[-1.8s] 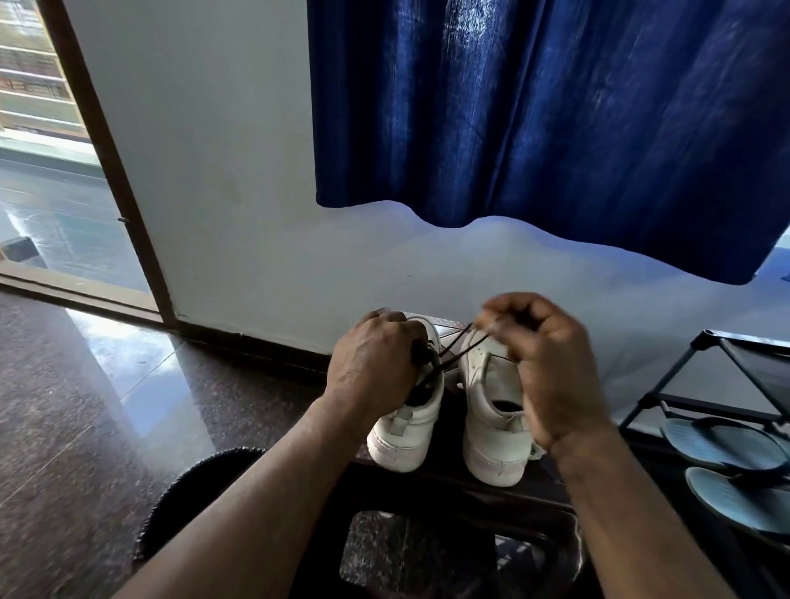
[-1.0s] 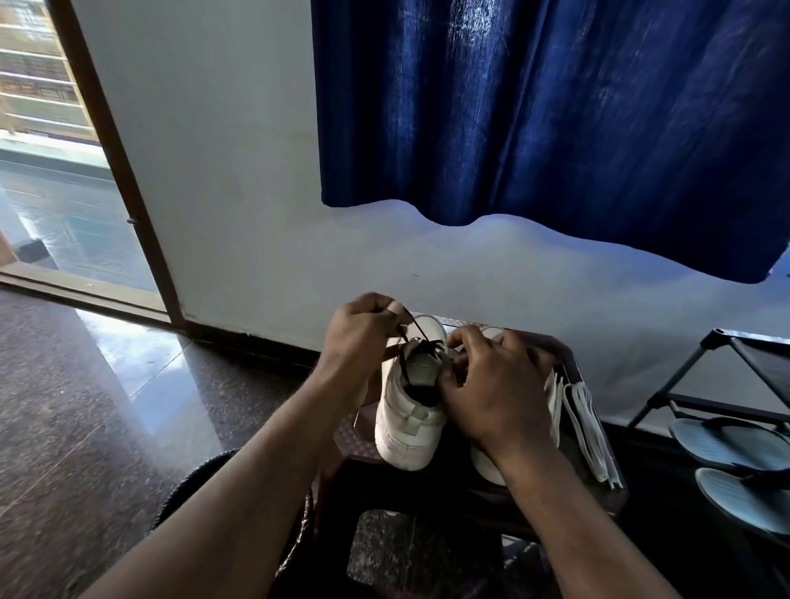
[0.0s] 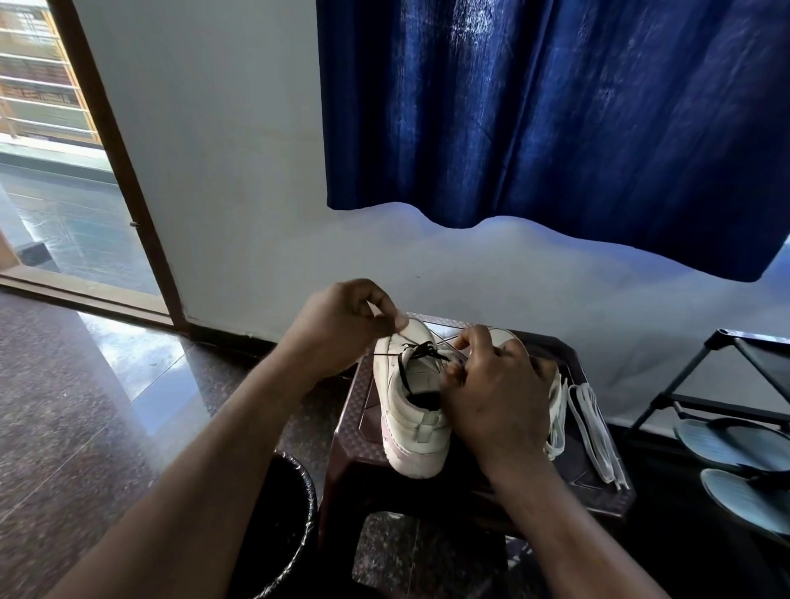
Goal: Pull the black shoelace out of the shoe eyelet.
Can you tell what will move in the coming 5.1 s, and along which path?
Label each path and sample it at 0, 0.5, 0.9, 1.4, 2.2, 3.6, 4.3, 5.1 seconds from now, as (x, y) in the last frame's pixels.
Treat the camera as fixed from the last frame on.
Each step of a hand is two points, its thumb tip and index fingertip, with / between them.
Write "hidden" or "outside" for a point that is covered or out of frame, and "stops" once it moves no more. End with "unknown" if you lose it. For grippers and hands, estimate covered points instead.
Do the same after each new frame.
black shoelace: (418, 351) (410, 352) (425, 352) (422, 354) (393, 358) (418, 351) (418, 353) (479, 355)
left hand: (404, 320)/(389, 325) (374, 274)/(361, 290) (415, 327)/(422, 335) (417, 339)/(391, 350) (360, 320)/(364, 304) (396, 351)/(396, 355) (400, 351)/(397, 347) (421, 346)/(432, 337)
right hand: (455, 366)/(460, 346) (453, 367)/(459, 350) (456, 371)/(461, 352) (451, 368)/(459, 347) (450, 372)/(458, 354) (439, 360)/(435, 337) (419, 361)/(421, 342) (539, 292)/(533, 298)

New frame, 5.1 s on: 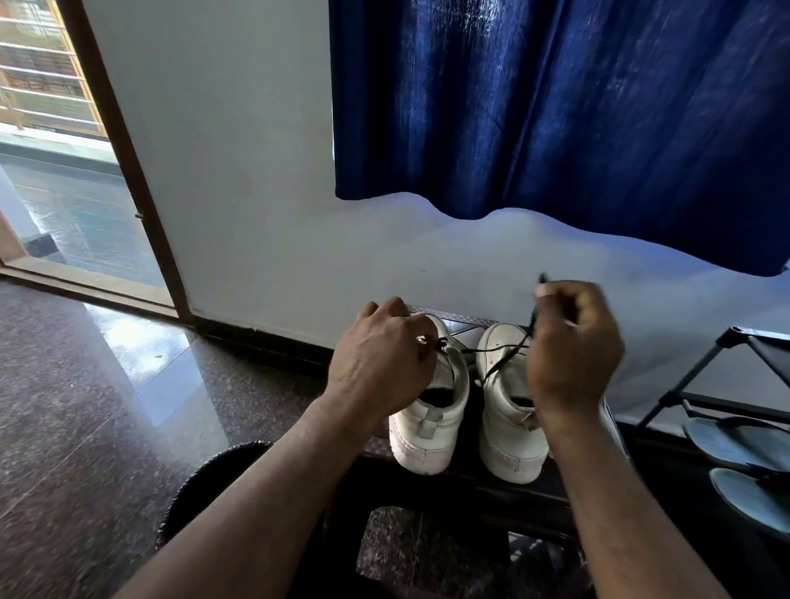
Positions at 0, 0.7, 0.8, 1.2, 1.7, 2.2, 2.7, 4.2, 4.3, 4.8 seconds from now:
black shoelace: (489, 350) (434, 339) (434, 343) (435, 336) (422, 327) (409, 341) (440, 343) (415, 348) (420, 339) (411, 349)
white sneaker: (431, 408) (423, 401) (423, 403) (425, 403) (422, 403) (421, 403) (424, 410) (411, 413) stops
left hand: (430, 340)/(441, 331) (416, 315)/(415, 320) (433, 317)/(417, 311) (426, 295)/(423, 307) (383, 264)/(386, 289) (359, 253)/(357, 276) (438, 318)/(431, 327) (403, 348)/(394, 352) (399, 346)/(393, 351) (389, 348)/(388, 346)
right hand: (552, 286)/(546, 292) (455, 364)/(464, 350) (460, 365)/(464, 351) (466, 369)/(467, 352) (461, 365)/(466, 350) (461, 365)/(465, 350) (464, 364)/(467, 349) (423, 338)/(426, 340) (457, 313)/(458, 316) (409, 352)/(421, 353)

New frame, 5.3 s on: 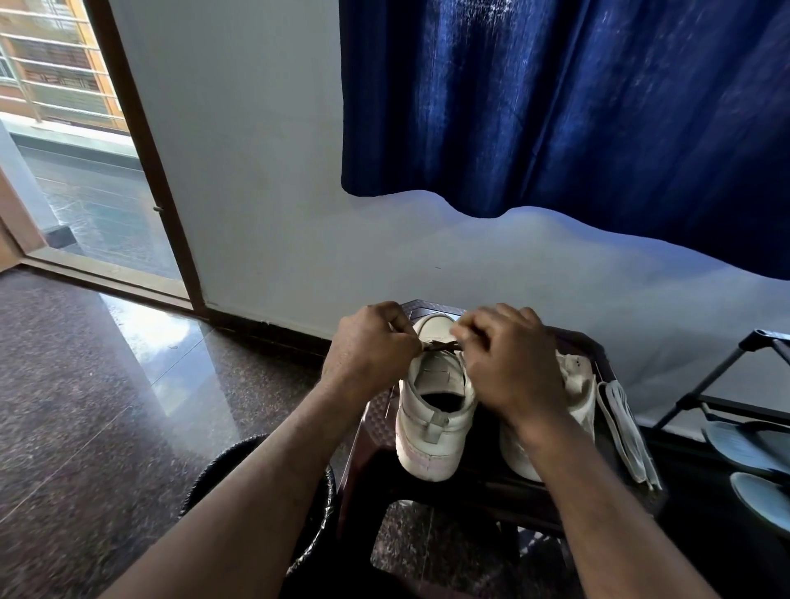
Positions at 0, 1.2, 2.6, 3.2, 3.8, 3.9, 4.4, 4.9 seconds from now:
black shoelace: (441, 347) (478, 344) (442, 340) (431, 345) (446, 348) (447, 349) (449, 348) (423, 347)
left hand: (413, 343)/(414, 342) (428, 346)/(440, 339) (427, 294)/(420, 286) (411, 325)/(404, 325) (445, 348)/(447, 334) (435, 338)/(437, 340) (438, 340)/(441, 343) (380, 299)/(396, 295)
right hand: (460, 325)/(461, 331) (531, 292)/(518, 294) (463, 360)/(478, 360) stops

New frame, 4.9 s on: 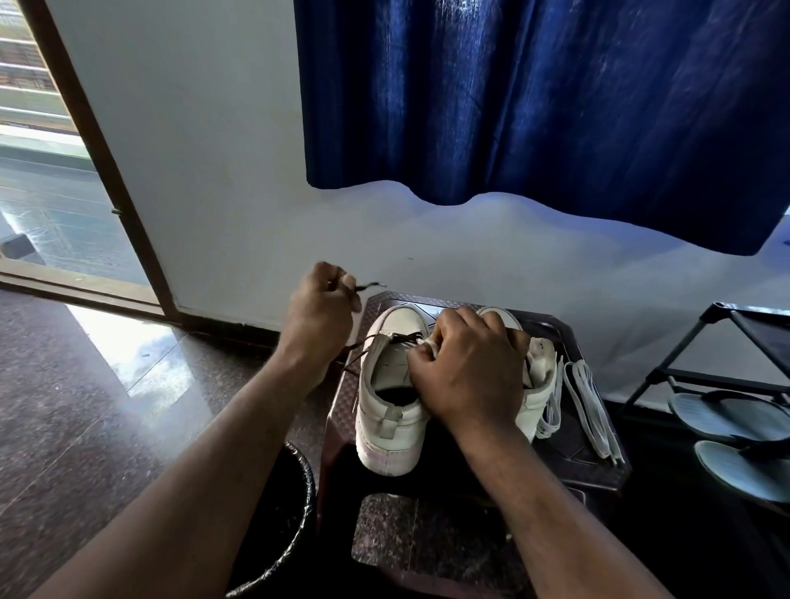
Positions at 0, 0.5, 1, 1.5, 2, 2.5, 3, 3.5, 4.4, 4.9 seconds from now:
black shoelace: (385, 338) (409, 336) (396, 341) (399, 337) (412, 334) (414, 316) (403, 338) (395, 339) (413, 340) (419, 338)
left hand: (339, 292)/(355, 287) (397, 323)/(377, 342) (380, 333)/(364, 339) (384, 332)/(372, 334) (382, 334)/(374, 339) (376, 333)/(357, 355) (379, 338)/(360, 356) (375, 337)/(349, 357) (407, 339)/(410, 337) (406, 326)/(406, 313)
right hand: (425, 349)/(438, 348) (421, 349)/(410, 323) (395, 346)/(394, 337) (407, 322)/(412, 319) (452, 278)/(439, 291) (473, 273)/(459, 282) (402, 340)/(405, 337) (404, 322)/(407, 326) (420, 342)/(426, 319) (435, 348)/(441, 344)

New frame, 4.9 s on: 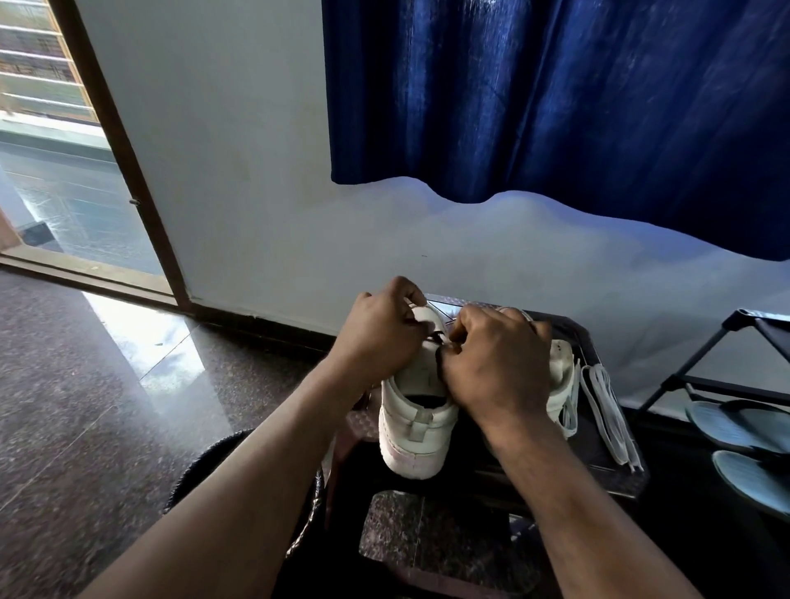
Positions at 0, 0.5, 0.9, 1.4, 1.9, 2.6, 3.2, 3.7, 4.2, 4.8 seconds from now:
black shoelace: (436, 336) (423, 333) (423, 333) (412, 336) (423, 333) (407, 335) (416, 331) (425, 337) (408, 337) (411, 343)
left hand: (423, 323)/(424, 311) (416, 320)/(415, 308) (423, 282)/(408, 304) (410, 292)/(376, 288) (396, 288)/(397, 265) (397, 272)/(388, 283) (396, 270)/(392, 287) (424, 313)/(404, 341) (383, 329)/(375, 330) (409, 351)/(395, 350)
right hand: (452, 347)/(459, 343) (458, 350)/(462, 345) (453, 350)/(461, 343) (452, 347)/(458, 343) (453, 349)/(459, 343) (447, 347)/(459, 343) (447, 347)/(457, 343) (450, 346)/(457, 343) (443, 343)/(454, 343) (430, 330)/(430, 329)

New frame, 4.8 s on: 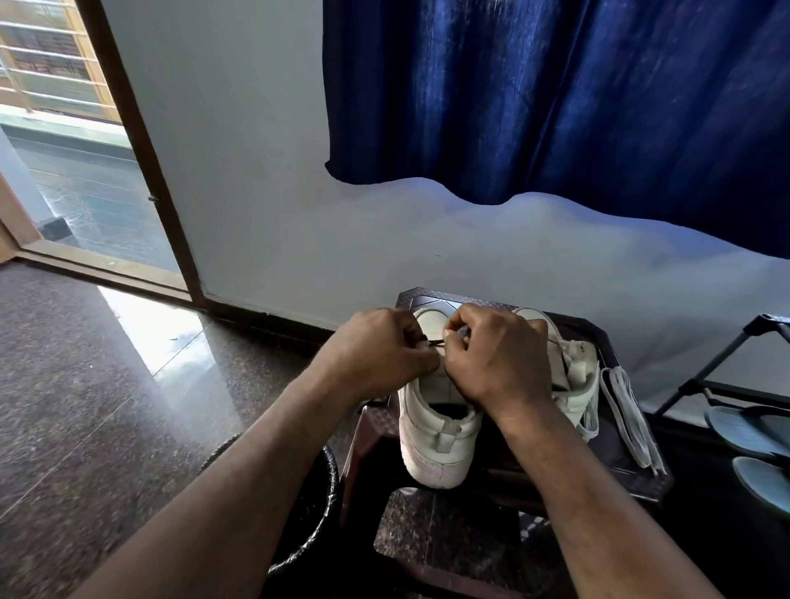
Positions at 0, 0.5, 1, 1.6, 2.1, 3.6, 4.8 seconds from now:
black shoelace: (433, 342) (425, 337) (424, 337) (419, 335) (424, 341) (432, 324) (451, 330)
white sneaker: (438, 410) (422, 402) (422, 403) (422, 403) (423, 404) (424, 399) (422, 405)
left hand: (432, 350)/(417, 349) (412, 340)/(410, 321) (409, 340)/(411, 332) (408, 339)/(407, 334) (408, 339)/(410, 331) (407, 340)/(408, 330) (428, 330)/(439, 311)
right hand: (453, 329)/(452, 328) (427, 331)/(438, 336) (434, 333)/(438, 326) (436, 332)/(434, 327) (433, 340)/(435, 336) (465, 303)/(453, 316) (461, 321)/(473, 308)

